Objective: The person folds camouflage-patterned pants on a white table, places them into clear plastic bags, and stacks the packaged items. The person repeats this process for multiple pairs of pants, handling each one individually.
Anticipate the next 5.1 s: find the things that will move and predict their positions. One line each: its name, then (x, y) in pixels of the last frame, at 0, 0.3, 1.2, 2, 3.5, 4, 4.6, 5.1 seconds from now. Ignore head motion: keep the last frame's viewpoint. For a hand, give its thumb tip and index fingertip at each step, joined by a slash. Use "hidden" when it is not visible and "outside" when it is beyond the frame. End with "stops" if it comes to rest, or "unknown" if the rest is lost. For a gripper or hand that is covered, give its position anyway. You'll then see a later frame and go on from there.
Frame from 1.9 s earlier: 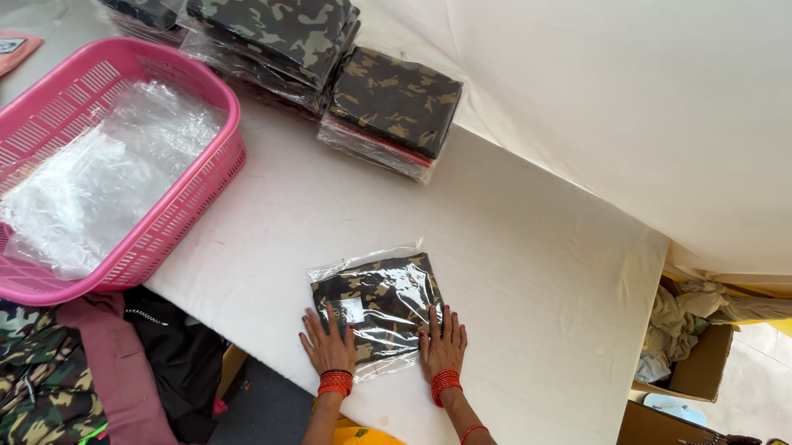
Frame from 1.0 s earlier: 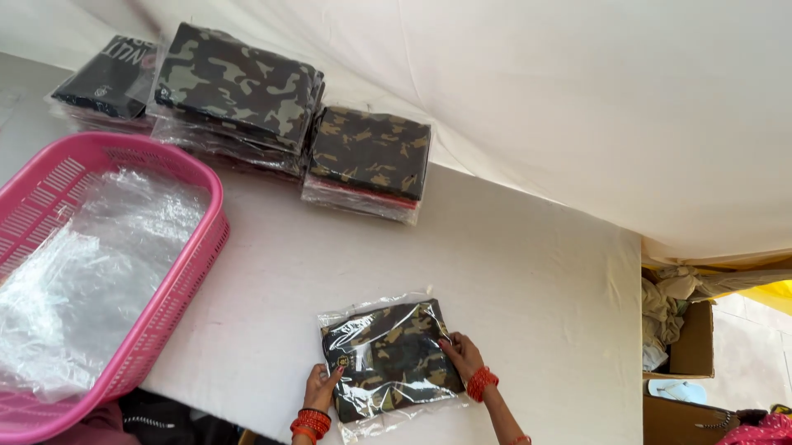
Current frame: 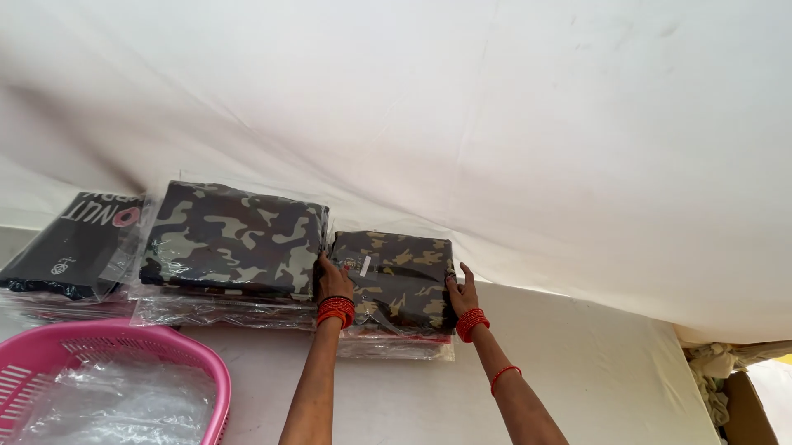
left hand: (344, 269)/(326, 256) (355, 272)/(363, 239) (361, 269)/(345, 244) unknown
right hand: (449, 277)/(462, 264) (433, 274)/(443, 251) (443, 284)/(455, 265) outside outside outside outside outside

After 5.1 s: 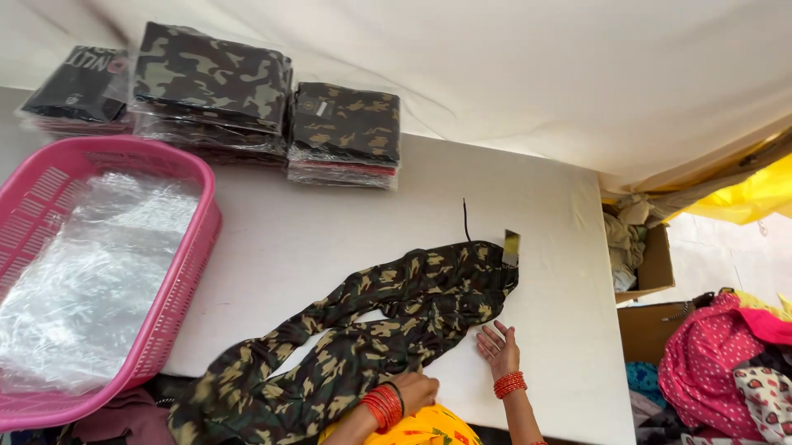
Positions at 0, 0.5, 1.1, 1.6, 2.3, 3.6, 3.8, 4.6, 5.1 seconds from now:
loose camouflage pants with tag: (377, 324) (394, 326) (419, 330) (423, 343) (385, 352) (434, 333) (437, 295) (384, 315) (390, 314)
left hand: (431, 398)/(426, 394) (326, 377)/(315, 344) (342, 330)/(332, 332) (334, 307)/(330, 304) (212, 372)/(202, 367) (452, 238)/(443, 236) (459, 186)/(447, 184) (344, 352)/(355, 347) (360, 360)/(363, 342)
right hand: (512, 329)/(493, 323) (468, 302)/(510, 286) (571, 374)/(563, 372) (554, 330)/(564, 311) (496, 235)/(498, 228) (570, 322)/(577, 313) (590, 264)/(601, 250) (502, 362)/(494, 353) (498, 364)/(490, 352)

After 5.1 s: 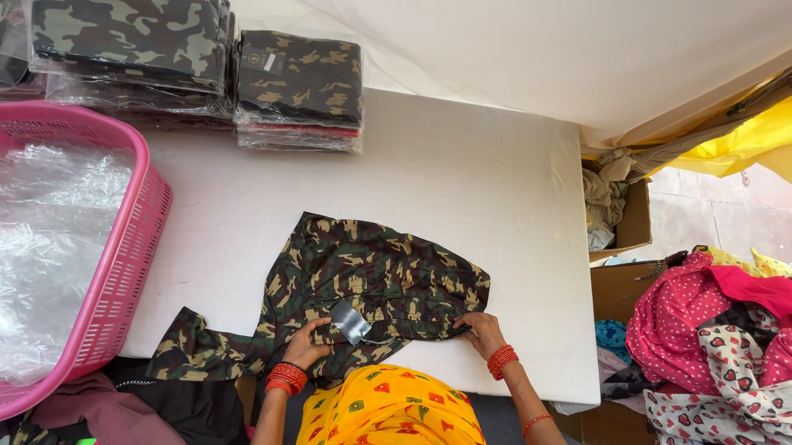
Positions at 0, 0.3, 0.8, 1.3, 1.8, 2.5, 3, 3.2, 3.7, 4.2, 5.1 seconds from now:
loose camouflage pants with tag: (359, 287) (352, 296) (357, 299) (334, 310) (349, 325) (385, 273) (372, 123) (333, 150) (359, 239) (374, 231) (345, 228)
left hand: (324, 338)/(326, 320) (290, 321)/(312, 304) (356, 230)/(349, 232) (398, 273)/(393, 266) (394, 254)/(408, 233) (504, 160)/(524, 149) outside (95, 51)/(69, 36) (196, 305)/(195, 291) (236, 234)/(227, 211) (208, 192)/(209, 196)
right hand: (464, 335)/(456, 324) (472, 304)/(467, 297) (432, 217)/(438, 219) (413, 256)/(412, 239) (398, 278)/(420, 239) (409, 245)/(415, 241) (520, 258)/(527, 251) (575, 248)/(579, 239) (553, 256)/(546, 247) (567, 156)/(582, 144) (504, 252)/(503, 248)

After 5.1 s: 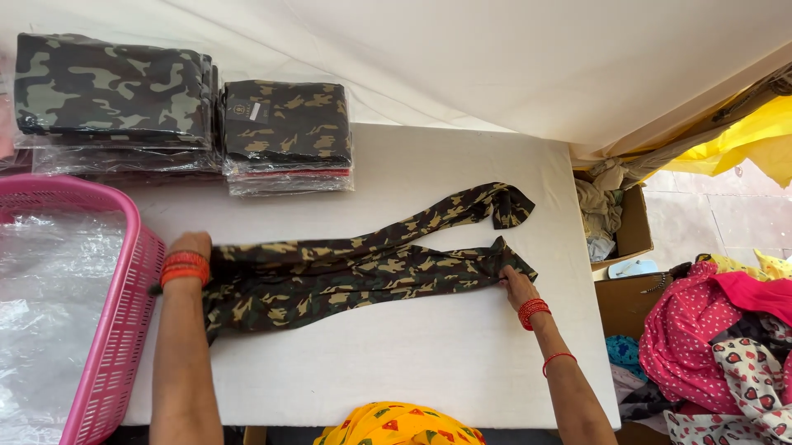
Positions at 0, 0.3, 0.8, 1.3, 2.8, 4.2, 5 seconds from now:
loose camouflage pants with tag: (340, 269) (335, 252) (343, 256) (334, 264) (338, 302) (344, 289) (327, 289)
left hand: (199, 246)/(201, 249) (252, 226)/(231, 191) (240, 320)/(212, 330) (175, 315)/(133, 311) (224, 395)/(179, 380) (396, 329)/(388, 302) (200, 328)/(181, 339)
right hand: (506, 280)/(504, 276) (507, 292)/(510, 279) (536, 265)/(534, 257) (566, 266)/(569, 258) (582, 339)/(605, 334) (500, 307)/(521, 285) (536, 307)/(565, 300)

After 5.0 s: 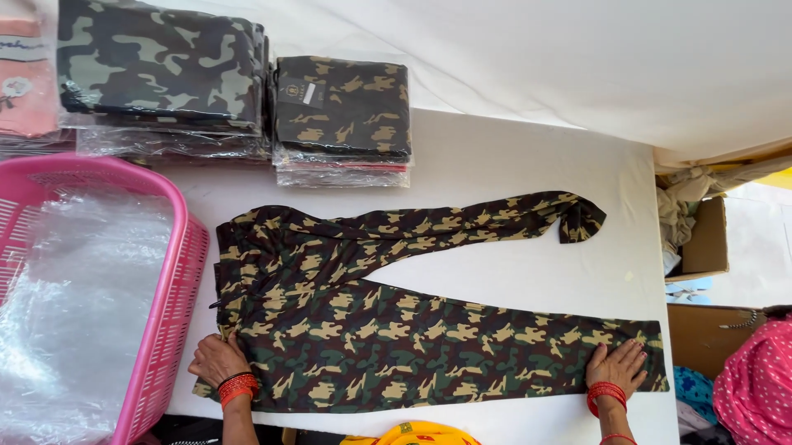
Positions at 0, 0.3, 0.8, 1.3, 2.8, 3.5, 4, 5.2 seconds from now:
loose camouflage pants with tag: (371, 303) (373, 306) (373, 306) (373, 306) (373, 306) (359, 280) (376, 266) (399, 353)
left hand: (238, 334)/(218, 345) (294, 320)/(277, 311) (384, 294)/(383, 270) (441, 403)/(452, 376) (403, 350)/(416, 334) (263, 218)/(269, 198) (226, 235)/(222, 231) (223, 398)/(211, 395)
right hand: (602, 343)/(636, 338) (541, 335)/(572, 321) (515, 306)/(528, 280) (452, 339)/(441, 311) (619, 281)/(644, 270) (580, 207)/(576, 181) (620, 167)/(615, 162) (642, 358)/(670, 365)

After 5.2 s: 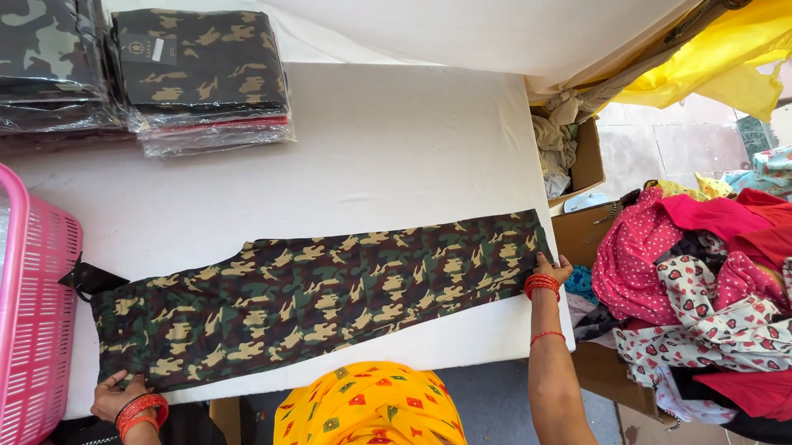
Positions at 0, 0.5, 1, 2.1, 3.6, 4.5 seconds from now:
loose camouflage pants with tag: (322, 294) (319, 294) (321, 287) (326, 282) (341, 274) (341, 274)
left hand: (140, 373)/(125, 373) (131, 383)/(111, 378) (141, 365)/(128, 353) (250, 239)/(244, 233) (301, 335)/(289, 311) (311, 332)/(306, 320)
right hand: (538, 252)/(561, 253) (548, 271)/(564, 268) (536, 261)/(551, 250) (523, 223)/(541, 221) (528, 251)/(556, 244) (547, 259)/(563, 255)

